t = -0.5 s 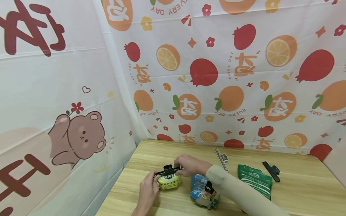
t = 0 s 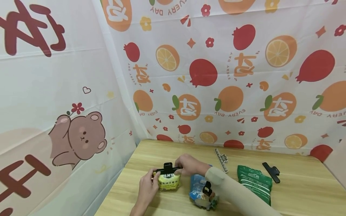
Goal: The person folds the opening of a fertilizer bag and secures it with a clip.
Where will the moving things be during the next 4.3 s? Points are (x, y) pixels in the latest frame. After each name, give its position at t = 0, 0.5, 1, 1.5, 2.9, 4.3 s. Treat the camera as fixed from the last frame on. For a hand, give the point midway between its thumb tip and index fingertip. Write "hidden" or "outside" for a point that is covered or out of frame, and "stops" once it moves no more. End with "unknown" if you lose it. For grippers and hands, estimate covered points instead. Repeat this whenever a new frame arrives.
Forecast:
blue fertilizer bag: (202, 192) (202, 192) (202, 192) (202, 192) (202, 192) (206, 186)
left hand: (150, 172) (156, 171) (165, 179) (162, 178) (170, 168) (188, 171)
right hand: (167, 174) (169, 175) (169, 172) (167, 173) (188, 146) (209, 174)

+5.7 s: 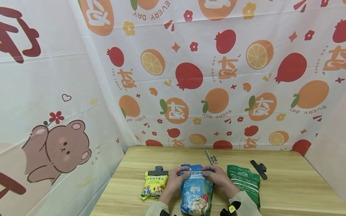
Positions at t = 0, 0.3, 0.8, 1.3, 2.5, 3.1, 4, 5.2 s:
blue fertilizer bag: (196, 190) (197, 188) (196, 189) (197, 187) (199, 182) stops

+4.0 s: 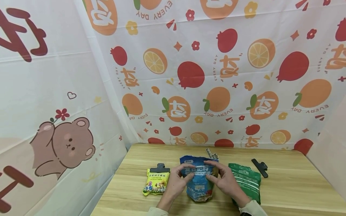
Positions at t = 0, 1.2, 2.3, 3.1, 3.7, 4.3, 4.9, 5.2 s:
blue fertilizer bag: (200, 179) (199, 180) (200, 184) (200, 185) (200, 186) (200, 188) stops
right hand: (195, 169) (196, 168) (198, 172) (199, 174) (197, 174) (191, 174) stops

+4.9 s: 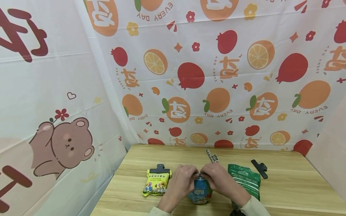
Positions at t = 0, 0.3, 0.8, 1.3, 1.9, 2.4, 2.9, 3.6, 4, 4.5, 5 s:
left hand: (190, 176) (189, 176) (189, 176) (187, 177) (182, 177) (181, 177) (180, 177) (179, 177) (176, 178) stops
right hand: (192, 177) (192, 177) (193, 177) (194, 177) (197, 177) (199, 177) (203, 178) (204, 178) (206, 178) stops

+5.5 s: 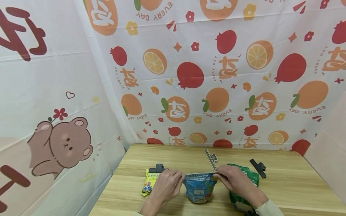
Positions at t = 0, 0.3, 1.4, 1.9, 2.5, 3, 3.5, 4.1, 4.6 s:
left hand: (174, 180) (182, 178) (192, 176) (192, 176) (189, 178) (187, 179) (176, 178) (174, 178) (173, 179)
right hand: (207, 180) (207, 179) (199, 175) (193, 178) (193, 179) (193, 180) (188, 179) (175, 179) (177, 180)

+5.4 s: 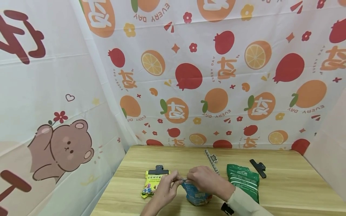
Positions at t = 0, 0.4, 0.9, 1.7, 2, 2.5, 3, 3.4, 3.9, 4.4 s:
blue fertilizer bag: (196, 194) (197, 194) (197, 193) (198, 192) (198, 192) (198, 192) (199, 191) (199, 189) (196, 184) (196, 182)
left hand: (173, 183) (174, 184) (175, 183) (175, 183) (175, 184) (174, 184) (174, 182) (172, 179) (170, 176) (170, 174)
right hand: (180, 184) (182, 185) (184, 184) (193, 183) (192, 183) (196, 183) (199, 180) (197, 176) (196, 173) (199, 172)

